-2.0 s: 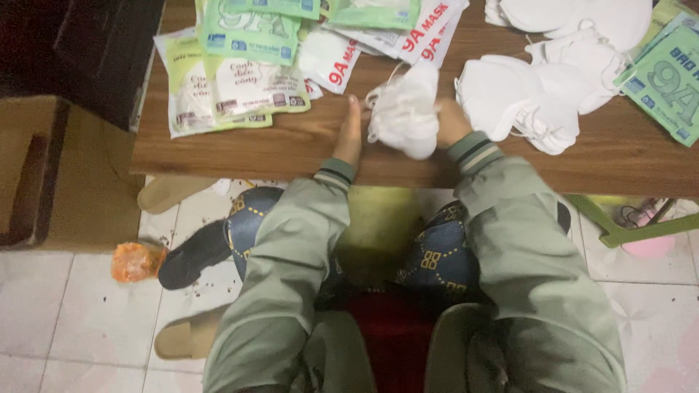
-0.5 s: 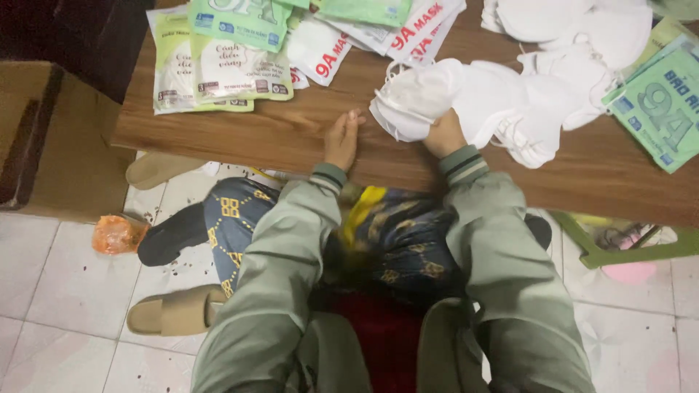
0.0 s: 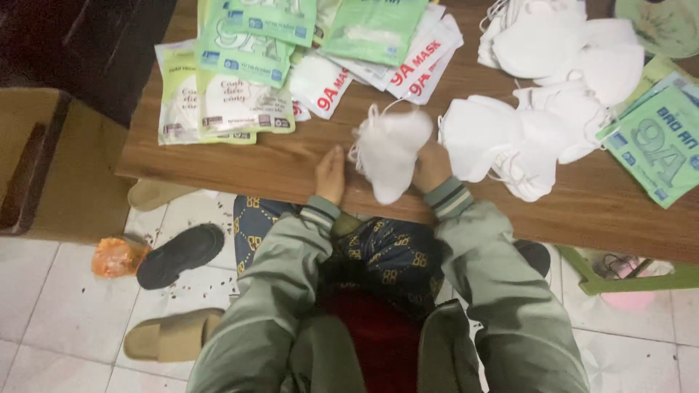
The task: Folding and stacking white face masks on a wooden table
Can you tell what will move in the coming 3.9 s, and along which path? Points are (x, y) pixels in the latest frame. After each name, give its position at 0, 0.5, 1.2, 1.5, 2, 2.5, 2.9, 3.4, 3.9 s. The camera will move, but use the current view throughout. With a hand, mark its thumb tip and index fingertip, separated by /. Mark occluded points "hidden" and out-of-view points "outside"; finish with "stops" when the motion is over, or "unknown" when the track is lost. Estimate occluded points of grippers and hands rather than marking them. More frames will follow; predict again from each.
stack of white face masks: (390, 151) (368, 167) (371, 183) (373, 165) (367, 155) (358, 156) (366, 158) stops
left hand: (339, 148)/(345, 148) (371, 162)/(367, 150) (367, 187)/(373, 163) (348, 161)/(356, 147) (344, 143)/(339, 134) (347, 138)/(358, 138) (344, 138)/(361, 139) stops
right hand: (393, 147)/(394, 131) (389, 171)/(376, 146) (382, 184)/(394, 147) (390, 165)/(399, 154) (378, 164)/(394, 159) (384, 178)/(383, 171) (406, 174)/(389, 172) (407, 172)/(389, 175) (399, 177)/(387, 172)

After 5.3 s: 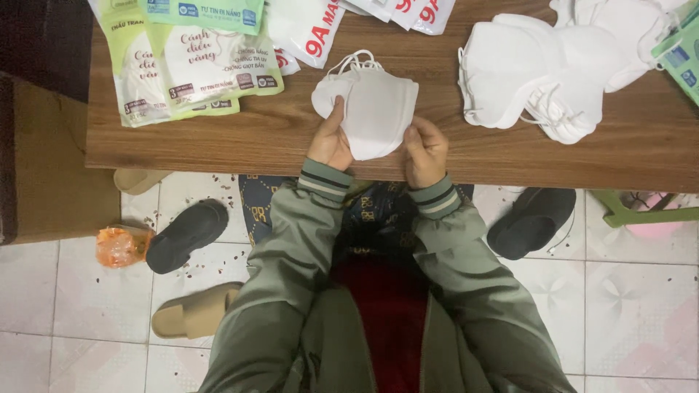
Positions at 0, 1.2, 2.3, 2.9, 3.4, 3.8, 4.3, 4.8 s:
right hand: (411, 123)/(405, 111) (412, 126)/(408, 116) (411, 125)/(409, 113) (416, 126)/(408, 112) (416, 122)/(409, 111) (407, 122)/(439, 94) (420, 122)/(413, 108) (405, 125)/(413, 103)

